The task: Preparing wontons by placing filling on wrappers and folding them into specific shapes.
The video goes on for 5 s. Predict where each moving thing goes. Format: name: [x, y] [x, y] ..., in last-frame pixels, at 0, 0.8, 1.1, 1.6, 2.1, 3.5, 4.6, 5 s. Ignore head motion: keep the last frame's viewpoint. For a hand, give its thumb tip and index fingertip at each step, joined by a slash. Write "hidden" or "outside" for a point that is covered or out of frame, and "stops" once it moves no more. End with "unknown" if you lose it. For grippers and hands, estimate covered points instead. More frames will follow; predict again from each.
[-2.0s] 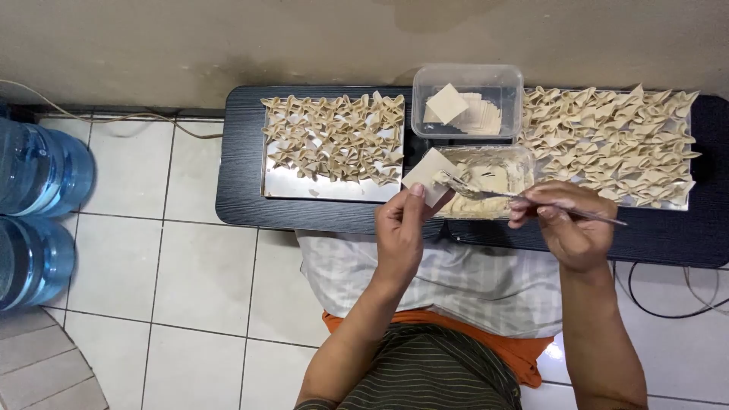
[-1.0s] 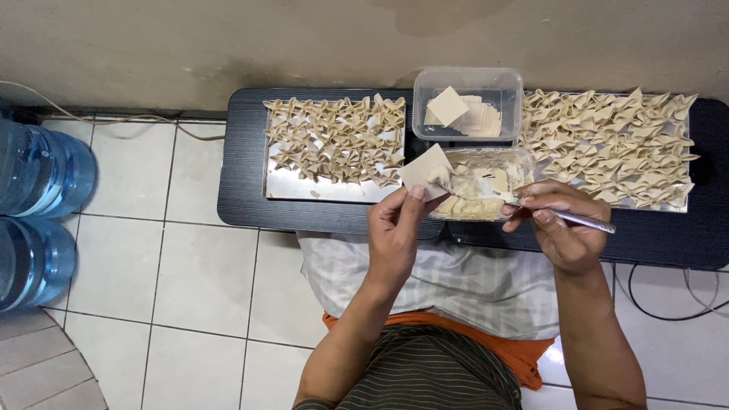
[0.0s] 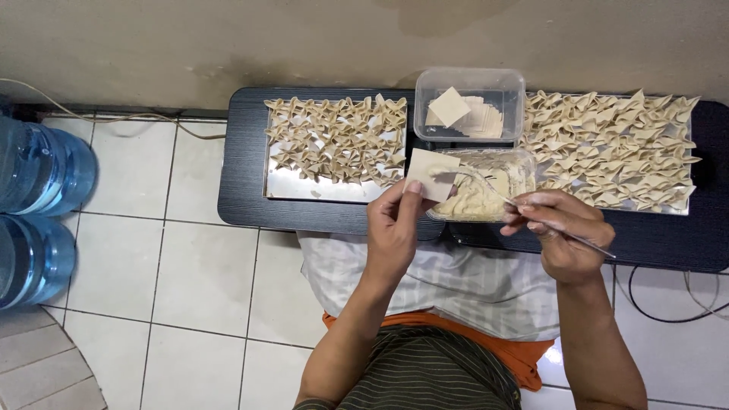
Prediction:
square wonton wrapper: [432, 175] [434, 177] [427, 172] [430, 173] [432, 174] [431, 176] [430, 176] [449, 178]
metal fork: [521, 208] [510, 206] [510, 204] [516, 214] [523, 211] [522, 210] [529, 217] [523, 225]
left hand: [417, 185]/[432, 204] [422, 188]/[440, 184] [413, 187]/[433, 183] [420, 184]/[435, 203] [420, 191]/[439, 195] [416, 187]/[436, 190] [412, 191]/[433, 194] [429, 192]/[449, 186]
right hand: [529, 224]/[524, 216] [529, 220]/[515, 210] [526, 218]/[514, 206] [532, 225]/[518, 207] [546, 220]/[532, 210] [540, 227]/[530, 214] [549, 235]/[540, 216] [536, 248]/[530, 233]

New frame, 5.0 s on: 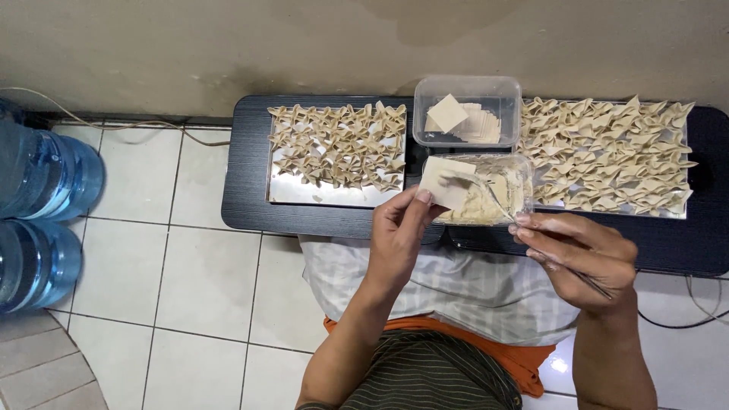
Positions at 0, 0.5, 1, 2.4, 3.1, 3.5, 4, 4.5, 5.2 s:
square wonton wrapper: [445, 182] [442, 182] [432, 180] [432, 177] [429, 181] [427, 179] [436, 182] [431, 182] [438, 179]
left hand: [426, 197]/[446, 190] [423, 194]/[439, 198] [413, 192]/[432, 190] [418, 195]/[433, 197] [416, 191]/[421, 216] [415, 192]/[436, 193] [422, 194]/[434, 211] [417, 196]/[433, 197] [429, 198]/[441, 186]
right hand: [532, 251]/[526, 236] [537, 251]/[523, 229] [531, 242]/[521, 222] [549, 238]/[540, 223] [530, 247]/[525, 237] [519, 259]/[514, 242] [531, 245]/[525, 223] [548, 246]/[542, 234] [529, 257]/[521, 239]

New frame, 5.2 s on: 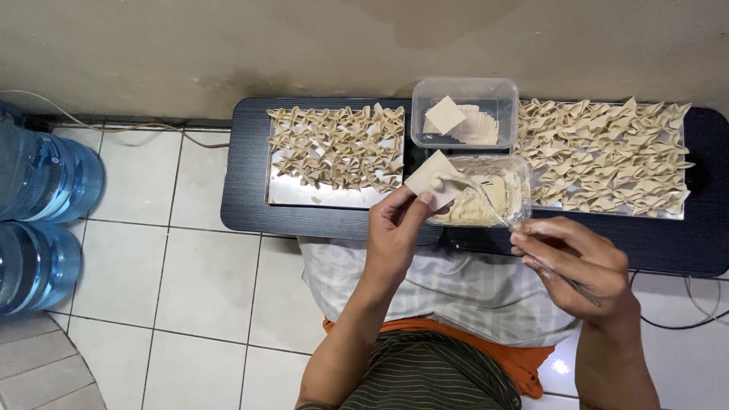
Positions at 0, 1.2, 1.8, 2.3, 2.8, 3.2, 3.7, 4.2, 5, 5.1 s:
square wonton wrapper: [436, 180] [423, 178] [435, 180] [428, 179] [421, 177] [429, 181] stops
metal fork: [515, 233] [522, 225] [527, 230] [512, 233] [510, 231] [525, 221] [525, 227] stops
left hand: [428, 200]/[439, 187] [407, 190]/[417, 211] [424, 196]/[442, 190] [416, 194]/[434, 191] [410, 193]/[430, 187] [417, 195]/[431, 212] [418, 197]/[437, 189] [418, 193]/[437, 194] [422, 198]/[438, 191] [420, 194]/[433, 210]
right hand: [527, 258]/[519, 240] [545, 246]/[537, 236] [544, 251]/[544, 233] [528, 259]/[519, 245] [526, 255]/[519, 244] [556, 236]/[540, 221] [547, 251]/[539, 230] [531, 250]/[530, 240] [538, 245]/[532, 233] [539, 249]/[535, 225]

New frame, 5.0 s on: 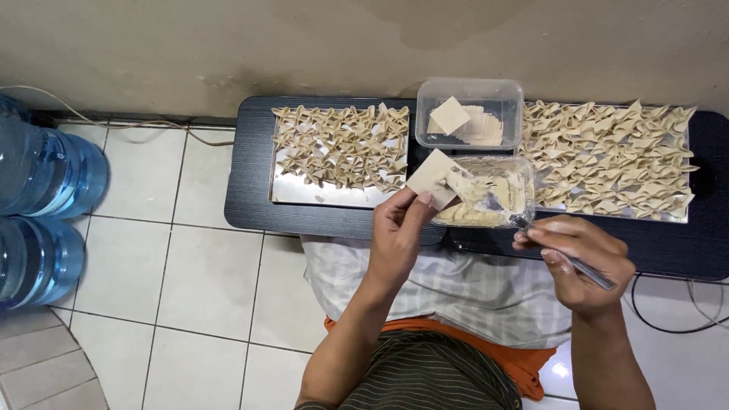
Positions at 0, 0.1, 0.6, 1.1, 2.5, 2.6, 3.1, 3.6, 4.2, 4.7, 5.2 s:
metal fork: [525, 227] [526, 229] [526, 231] [529, 231] [542, 218] [540, 221] [536, 226] [527, 235] stops
left hand: [426, 198]/[442, 192] [424, 194]/[437, 211] [415, 192]/[442, 185] [420, 198]/[444, 198] [427, 202]/[445, 193] [426, 202]/[442, 208] [418, 195]/[429, 218] [418, 194]/[427, 211] [414, 191]/[432, 181] stops
right hand: [541, 247]/[537, 235] [542, 251]/[539, 227] [547, 248]/[538, 235] [549, 252]/[544, 230] [567, 230]/[557, 213] [563, 234]/[551, 222] [561, 239]/[554, 227] [546, 261]/[538, 247] [539, 265]/[538, 251] [547, 258]/[544, 242] [534, 257]/[532, 246]

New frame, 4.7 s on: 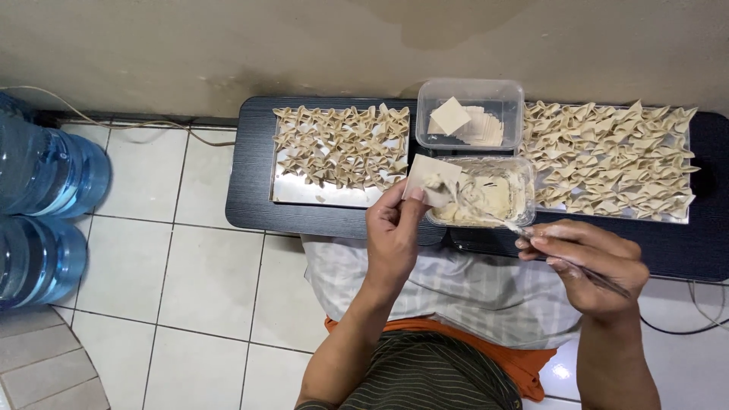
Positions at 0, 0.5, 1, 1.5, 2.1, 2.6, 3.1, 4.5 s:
metal fork: [529, 235] [524, 233] [514, 237] [528, 235] [533, 233] [529, 234] [522, 236] [517, 240]
left hand: [419, 194]/[432, 181] [422, 201]/[436, 184] [411, 192]/[428, 190] [420, 196]/[434, 188] [417, 195]/[434, 186] [418, 201]/[432, 187] [415, 197]/[418, 222] [420, 191]/[434, 196]
right hand: [547, 258]/[543, 243] [534, 257]/[532, 246] [533, 265]/[523, 255] [548, 260]/[543, 241] [556, 249]/[548, 237] [543, 256]/[542, 245] [546, 265]/[534, 252] [532, 263]/[529, 252]

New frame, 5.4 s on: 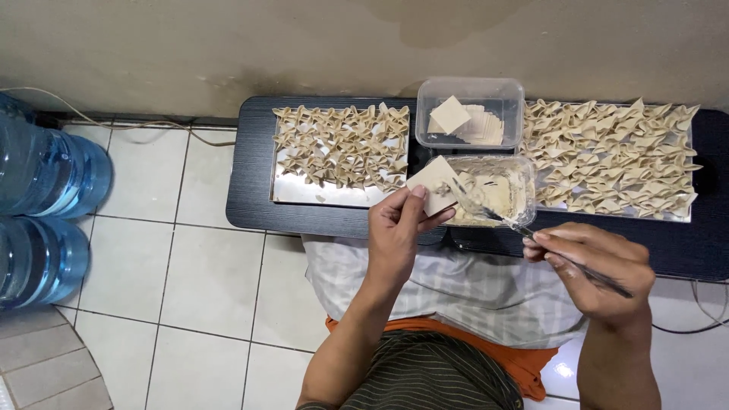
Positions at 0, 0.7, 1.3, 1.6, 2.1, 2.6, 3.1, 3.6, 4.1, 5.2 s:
metal fork: [532, 235] [526, 237] [519, 238] [535, 235] [605, 236] [546, 206] [529, 193] [532, 188] [540, 186] [546, 192]
left hand: [419, 189]/[436, 204] [422, 193]/[436, 190] [417, 187]/[428, 205] [414, 185]/[428, 194] [422, 183]/[437, 191] [426, 193]/[439, 193] [422, 195]/[431, 187] [421, 193]/[429, 184] [421, 192]/[429, 183] [422, 193]/[438, 199]
right hand: [549, 261]/[544, 240] [540, 261]/[535, 248] [536, 267]/[528, 254] [560, 270]/[553, 251] [641, 257]/[638, 240] [553, 215]/[540, 197] [526, 189]/[514, 185] [536, 182]/[520, 182] [559, 181]/[541, 180] [585, 191]/[564, 185]

